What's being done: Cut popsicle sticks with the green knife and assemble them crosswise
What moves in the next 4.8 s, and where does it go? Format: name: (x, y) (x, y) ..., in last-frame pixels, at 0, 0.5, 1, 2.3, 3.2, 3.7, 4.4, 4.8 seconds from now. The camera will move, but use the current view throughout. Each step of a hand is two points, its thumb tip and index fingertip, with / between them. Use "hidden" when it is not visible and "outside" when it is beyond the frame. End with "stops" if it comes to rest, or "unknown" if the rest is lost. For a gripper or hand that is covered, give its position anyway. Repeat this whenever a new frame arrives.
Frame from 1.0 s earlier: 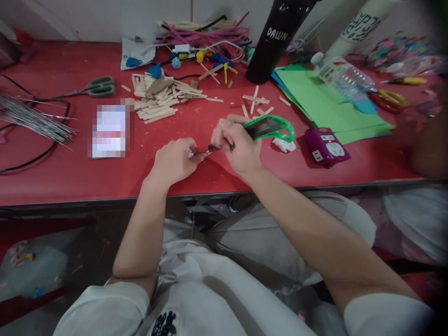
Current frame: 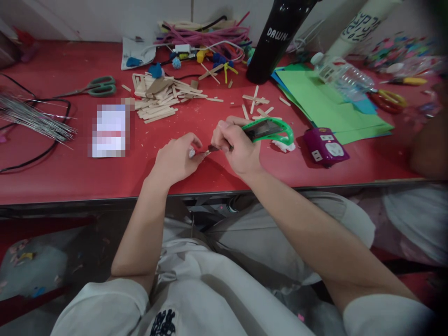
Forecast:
green utility knife: (253, 132) (243, 135) (250, 130) (249, 135) (248, 132) (252, 129) (248, 131) (249, 133)
wooden popsicle stick: (205, 154) (212, 148) (214, 150) (204, 154) stops
left hand: (205, 155)/(199, 149) (217, 152)/(211, 142) (222, 148)/(216, 148) (202, 155)/(198, 158) stops
right hand: (221, 117)/(229, 146) (210, 124)/(218, 142) (231, 113)/(234, 130) (298, 53)/(260, 131) (274, 68)/(253, 131) (283, 67)/(257, 132) (275, 65)/(250, 133) (291, 61)/(254, 131)

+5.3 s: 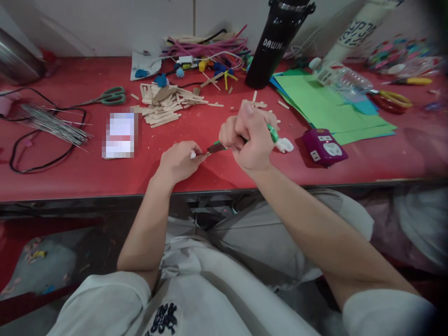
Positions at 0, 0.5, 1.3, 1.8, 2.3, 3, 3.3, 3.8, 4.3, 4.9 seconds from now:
green utility knife: (242, 140) (245, 147) (247, 140) (245, 136) (240, 132) (239, 134) (239, 136) (239, 137) (240, 144) (237, 149)
right hand: (254, 94)/(250, 143) (263, 102)/(259, 150) (269, 97)/(257, 143) (276, 81)/(260, 135) (285, 66)/(258, 126) (285, 77)/(253, 132) (280, 77)/(253, 134) (265, 82)/(250, 138) (255, 100)/(246, 146) (255, 105)/(247, 149)

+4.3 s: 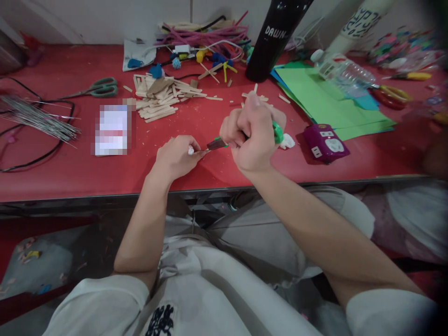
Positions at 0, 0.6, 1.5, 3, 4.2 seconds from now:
green utility knife: (244, 139) (241, 144) (246, 135) (247, 127) (250, 131)
right hand: (264, 88)/(249, 141) (263, 94)/(250, 145) (272, 83)/(254, 136) (285, 63)/(258, 127) (295, 70)/(261, 130)

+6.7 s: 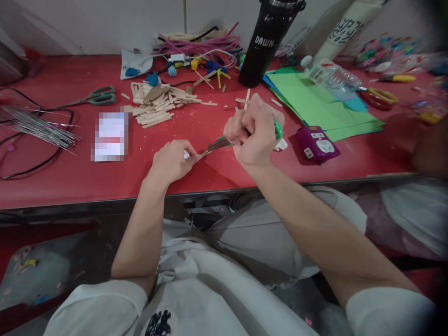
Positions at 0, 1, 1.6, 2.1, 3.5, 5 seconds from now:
green utility knife: (243, 136) (240, 139) (243, 134) (250, 121) (244, 119) (240, 121)
wooden popsicle stick: (203, 155) (203, 153) (203, 154) (207, 154) (202, 130) (203, 134)
left hand: (199, 157)/(194, 159) (200, 157)/(193, 159) (200, 157)/(195, 158) (197, 158)/(194, 159) (195, 134)/(190, 129) (195, 138)/(195, 155)
right hand: (286, 92)/(251, 137) (265, 96)/(245, 141) (276, 78)/(256, 132) (339, 39)/(271, 114) (208, 123)/(235, 141) (208, 123)/(226, 133)

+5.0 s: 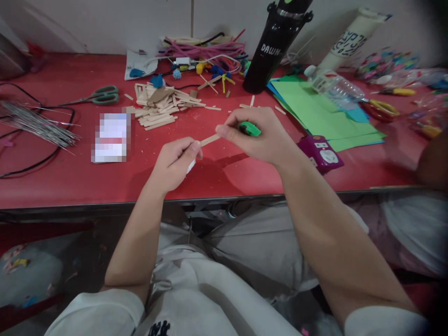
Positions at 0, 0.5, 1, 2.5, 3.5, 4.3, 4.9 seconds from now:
green utility knife: (248, 129) (288, 115) (275, 117) (255, 130) (243, 136) (244, 138) (240, 137)
wooden popsicle stick: (209, 140) (199, 129) (204, 125) (202, 129) (198, 148) (201, 153) (200, 151)
left hand: (200, 144)/(199, 160) (190, 140)/(192, 154) (193, 140)/(193, 155) (191, 140)/(192, 155) (194, 147)/(188, 163) (195, 155)/(189, 167) (196, 152)/(189, 165)
right hand: (214, 129)/(232, 139) (350, 57)/(268, 106) (353, 67)/(268, 102) (275, 98)/(252, 133) (247, 114)/(242, 144) (241, 113)/(238, 140) (235, 114)/(234, 139)

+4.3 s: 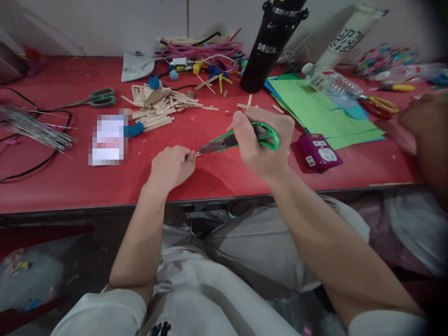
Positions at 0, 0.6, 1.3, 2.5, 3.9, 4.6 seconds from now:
green utility knife: (239, 139) (236, 138) (240, 137) (235, 142) (232, 154) (236, 147)
right hand: (236, 113)/(234, 140) (229, 114)/(230, 140) (235, 111)/(240, 140) (228, 119)/(235, 144) (226, 136)/(240, 155) (231, 134)/(241, 152)

